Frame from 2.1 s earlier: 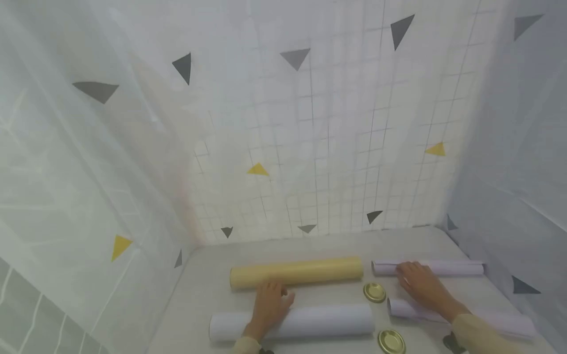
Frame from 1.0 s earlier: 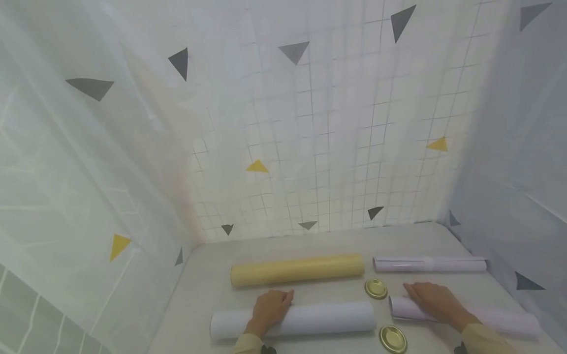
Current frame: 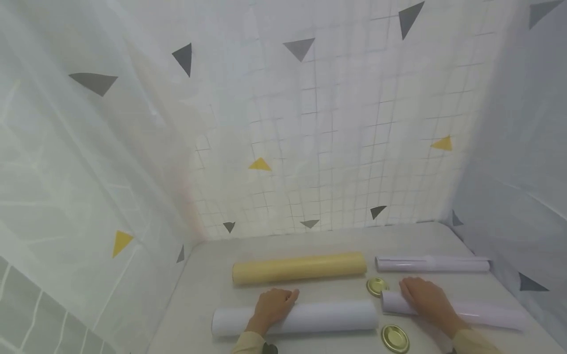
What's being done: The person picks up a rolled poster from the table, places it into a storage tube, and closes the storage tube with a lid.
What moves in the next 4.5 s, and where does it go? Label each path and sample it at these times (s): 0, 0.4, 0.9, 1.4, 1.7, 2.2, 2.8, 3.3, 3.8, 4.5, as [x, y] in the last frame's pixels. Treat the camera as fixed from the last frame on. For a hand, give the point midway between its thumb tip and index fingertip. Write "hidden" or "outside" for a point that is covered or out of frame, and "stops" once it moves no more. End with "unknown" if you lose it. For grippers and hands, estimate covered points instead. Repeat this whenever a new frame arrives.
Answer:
white storage tube: [295, 318] [295, 318] [296, 318] [296, 317] [296, 311] [296, 299] [297, 301] stops
rolled white poster: [455, 311] [455, 311] [449, 309] [443, 305] [441, 302] [436, 296] [430, 287] [421, 287] [406, 295] [399, 297]
left hand: [298, 300] [298, 303] [311, 319] [309, 318] [310, 309] [311, 299] [311, 301] stops
right hand: [409, 288] [415, 287] [409, 288] [406, 287] [406, 283] [408, 279] [403, 278] [394, 281] [389, 280] [441, 276]

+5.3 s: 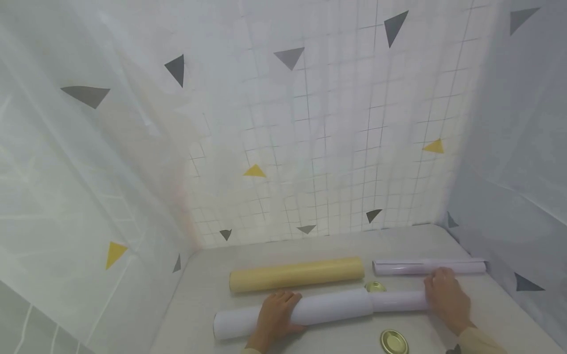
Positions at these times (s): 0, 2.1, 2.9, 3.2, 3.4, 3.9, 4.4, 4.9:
rolled white poster: [392, 302] [377, 297] [379, 298] [379, 297] [379, 296] [378, 292] [377, 290] hidden
right hand: [439, 278] [421, 280] [407, 280] [400, 281] [401, 276] [396, 273] [388, 274] [375, 276]

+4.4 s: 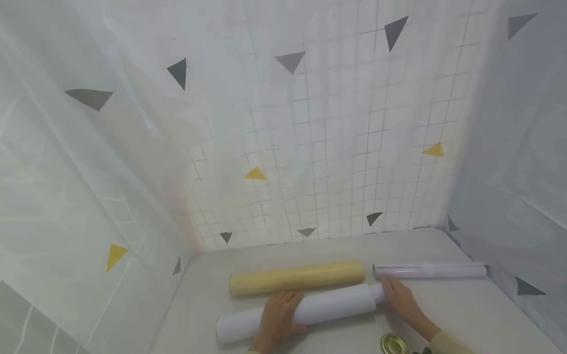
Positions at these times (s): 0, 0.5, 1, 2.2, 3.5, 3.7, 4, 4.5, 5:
round gold lid: [394, 345] [394, 345] [394, 345] [394, 345] [394, 345] [394, 348] [395, 346] [394, 342] [394, 321]
right hand: [389, 278] [376, 279] [377, 281] [372, 285] [389, 335] [386, 334] [384, 333] [389, 330] [395, 313]

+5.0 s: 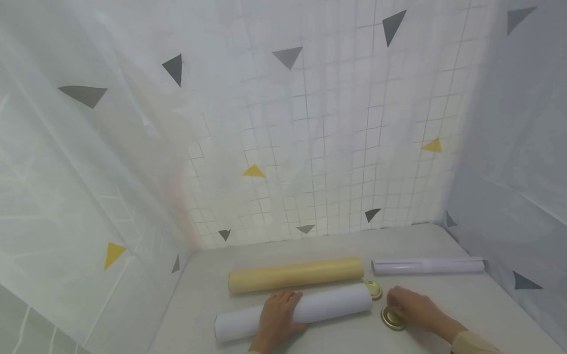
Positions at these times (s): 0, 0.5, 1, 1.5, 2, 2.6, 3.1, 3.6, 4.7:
round gold lid: [393, 317] [394, 315] [395, 308] [394, 294] [392, 294] [398, 292] [390, 289] [382, 291] [375, 294]
right hand: [394, 309] [396, 320] [398, 311] [398, 295] [394, 294] [395, 288] [394, 285] [382, 285] [375, 280]

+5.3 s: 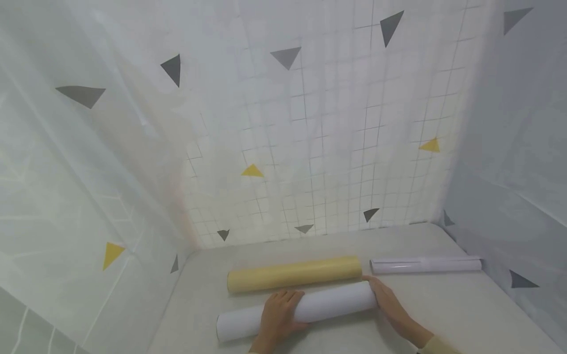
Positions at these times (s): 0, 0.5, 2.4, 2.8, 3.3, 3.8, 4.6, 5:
white storage tube: [297, 310] [297, 310] [299, 310] [298, 312] [301, 316] [301, 317] [302, 326] [302, 328]
left hand: [312, 311] [312, 312] [315, 311] [315, 312] [312, 298] [307, 281] stops
right hand: [373, 277] [369, 279] [367, 280] [367, 282] [365, 290] [365, 301] stops

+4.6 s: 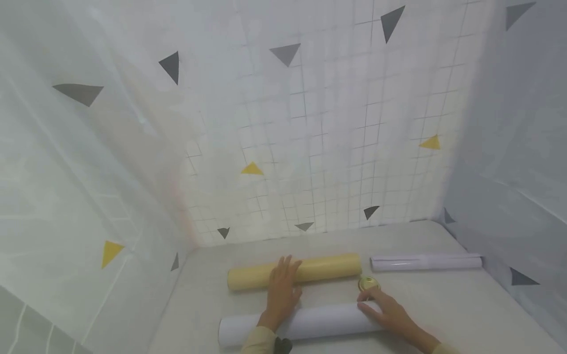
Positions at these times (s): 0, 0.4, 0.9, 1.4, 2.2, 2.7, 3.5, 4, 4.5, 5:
yellow storage tube: [294, 272] [294, 272] [295, 279] [295, 280] [296, 285] stops
rolled white poster: [426, 262] [426, 262] [426, 262] [426, 262] [430, 265] [433, 270] [438, 272] [428, 273] [421, 276] [409, 276]
right hand: [365, 302] [366, 302] [366, 301] [392, 270] [402, 270] [402, 268] [403, 269] [390, 268] [383, 271] [373, 274]

